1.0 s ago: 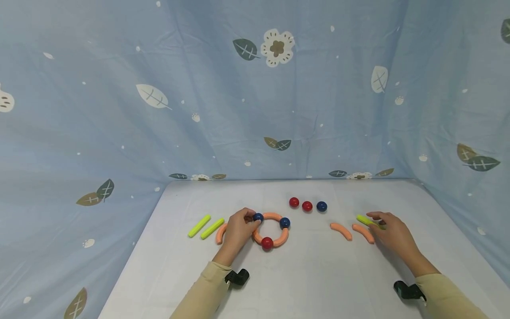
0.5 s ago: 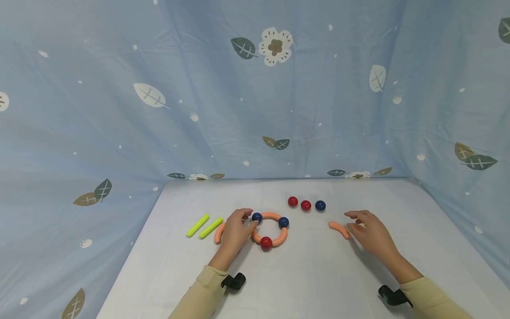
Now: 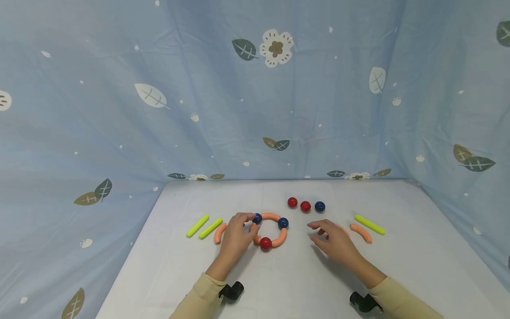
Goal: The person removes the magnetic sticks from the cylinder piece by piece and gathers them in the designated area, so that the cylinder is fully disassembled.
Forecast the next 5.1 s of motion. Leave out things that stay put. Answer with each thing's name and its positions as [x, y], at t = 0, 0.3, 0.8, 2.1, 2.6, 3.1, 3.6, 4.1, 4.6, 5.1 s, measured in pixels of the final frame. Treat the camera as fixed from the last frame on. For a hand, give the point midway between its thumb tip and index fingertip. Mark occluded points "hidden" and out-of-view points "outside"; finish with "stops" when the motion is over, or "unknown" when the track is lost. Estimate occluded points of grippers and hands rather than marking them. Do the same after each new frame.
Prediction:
red magnetic ball: [265, 244] [265, 244] [265, 242] [266, 243] [266, 244] [266, 244] [267, 246] [293, 243] [320, 223] [321, 225]
left hand: [255, 224] [261, 233] [266, 245] [265, 246] [255, 230] [254, 224] stops
right hand: [309, 234] [290, 241] [272, 246] [275, 241] [270, 242] [263, 247] [263, 249] [290, 246] [319, 225] [311, 223]

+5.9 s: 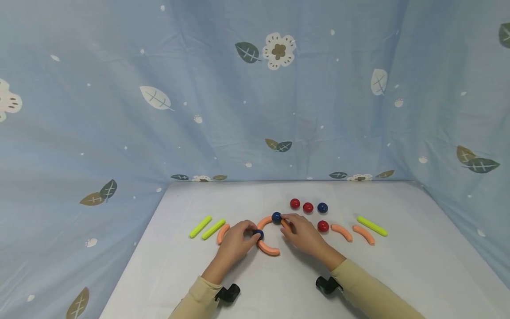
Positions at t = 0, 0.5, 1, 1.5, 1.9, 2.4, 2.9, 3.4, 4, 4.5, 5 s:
blue magnetic ball: [258, 235] [259, 236] [259, 236] [259, 237] [259, 237] [259, 237] [272, 251] [272, 251] [273, 252] [292, 229] [298, 214]
blue magnetic ball: [277, 217] [275, 218] [275, 218] [275, 218] [275, 218] [275, 218] [258, 226] stops
curved orange magnetic stick: [268, 250] [265, 249] [275, 251] [321, 244] [327, 243] [332, 245] stops
curved orange magnetic stick: [264, 222] [263, 223] [263, 223] [263, 223] [263, 223] [263, 223] [257, 238] [260, 246] stops
curved orange magnetic stick: [288, 223] [287, 227] [287, 227] [287, 227] [287, 227] [287, 227] [272, 223] stops
left hand: [257, 234] [259, 238] [259, 239] [259, 239] [259, 238] [258, 239] [265, 252] [254, 230] [260, 229] stops
right hand: [280, 226] [268, 247] [274, 254] [320, 249] [325, 243] [288, 238] [274, 229] [271, 239] [270, 256] [289, 233] [295, 217]

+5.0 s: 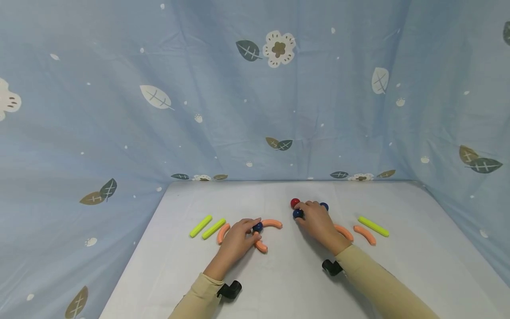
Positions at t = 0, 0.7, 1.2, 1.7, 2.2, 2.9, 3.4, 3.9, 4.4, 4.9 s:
blue magnetic ball: [257, 227] [261, 238] stops
curved orange magnetic stick: [261, 245] [274, 250] [273, 251] [302, 246] [311, 249] hidden hidden hidden [312, 249] [312, 249]
curved orange magnetic stick: [273, 222] [268, 225] [269, 225] [270, 226] [272, 227] [275, 234] [275, 236] [278, 237] [313, 238] [352, 245]
left hand: [259, 229] [261, 236] stops
right hand: [295, 216] [284, 230] [272, 257] [302, 253] [313, 254] [284, 237] [273, 239] [277, 241] [312, 242] [348, 247]

